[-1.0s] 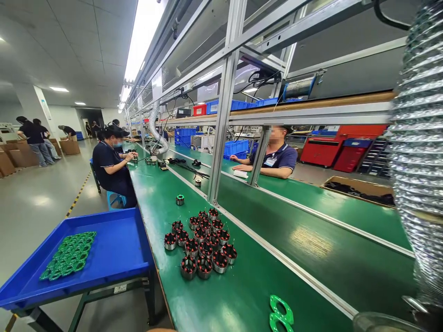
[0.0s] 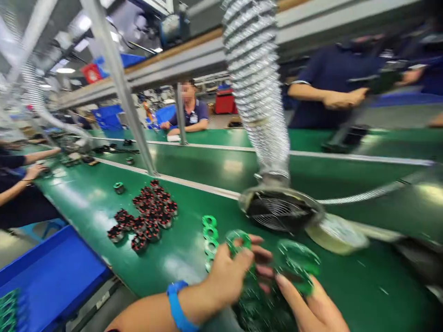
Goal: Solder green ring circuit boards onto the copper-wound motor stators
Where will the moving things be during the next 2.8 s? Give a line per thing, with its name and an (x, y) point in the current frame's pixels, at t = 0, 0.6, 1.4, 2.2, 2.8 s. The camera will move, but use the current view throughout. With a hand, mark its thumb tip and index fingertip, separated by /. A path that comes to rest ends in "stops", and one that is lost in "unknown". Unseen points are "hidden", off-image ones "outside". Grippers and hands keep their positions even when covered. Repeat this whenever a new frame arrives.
stack of green ring board strips: (296, 272) (303, 310) (248, 258) (263, 246) (279, 295)
stack of green ring board strips: (244, 272) (250, 282) (226, 244) stops
left hand: (260, 254)/(265, 249) (263, 251)/(255, 244) (233, 220)/(221, 225) (205, 213)/(196, 208) (263, 295)/(267, 274)
right hand: (278, 273)/(266, 264) (284, 277)/(277, 281) (277, 272)/(272, 275) (292, 268)/(282, 263) (288, 296)/(279, 286)

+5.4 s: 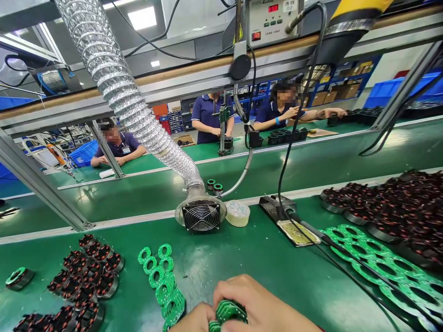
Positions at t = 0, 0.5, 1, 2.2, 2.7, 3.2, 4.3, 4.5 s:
stack of green ring board strips: (227, 315) (219, 304) (205, 298) (217, 276) (213, 272) (208, 267) (216, 260) (208, 258)
right hand: (221, 327)/(215, 319) (213, 267)/(207, 285) (206, 248)/(211, 235) (217, 255)/(217, 275) unknown

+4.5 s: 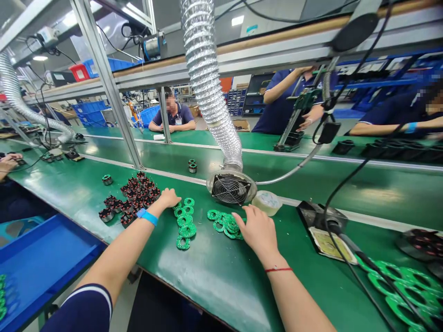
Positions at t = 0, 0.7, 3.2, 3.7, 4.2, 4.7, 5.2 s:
stack of green ring board strips: (186, 222) (186, 222) (231, 235) (239, 242) (230, 235) (231, 234) (222, 232)
right hand: (236, 213)/(243, 208) (226, 217)/(226, 211) (234, 221)/(228, 216) (236, 223)/(238, 235) (234, 210)/(226, 224) (233, 214)/(227, 219) (230, 212)/(221, 224)

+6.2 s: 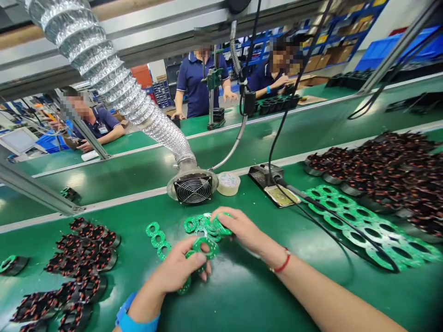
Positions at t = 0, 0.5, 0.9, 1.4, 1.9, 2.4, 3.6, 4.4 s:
stack of green ring board strips: (204, 245) (199, 237) (201, 237) (208, 243) (206, 241) (209, 247) (212, 217) (218, 220)
left hand: (209, 252)/(208, 254) (207, 236)/(208, 240) (208, 237)/(208, 240) (216, 250)/(211, 245) (208, 237)/(207, 241) (207, 239)/(208, 254) (159, 235)/(150, 229) (156, 231)/(152, 225)
right hand: (216, 214)/(214, 224) (214, 228)/(217, 201) (216, 209)/(223, 206) (218, 202)/(224, 200) (202, 227)/(202, 232) (201, 226)/(206, 235) (208, 223)/(213, 213) (216, 209)/(213, 207)

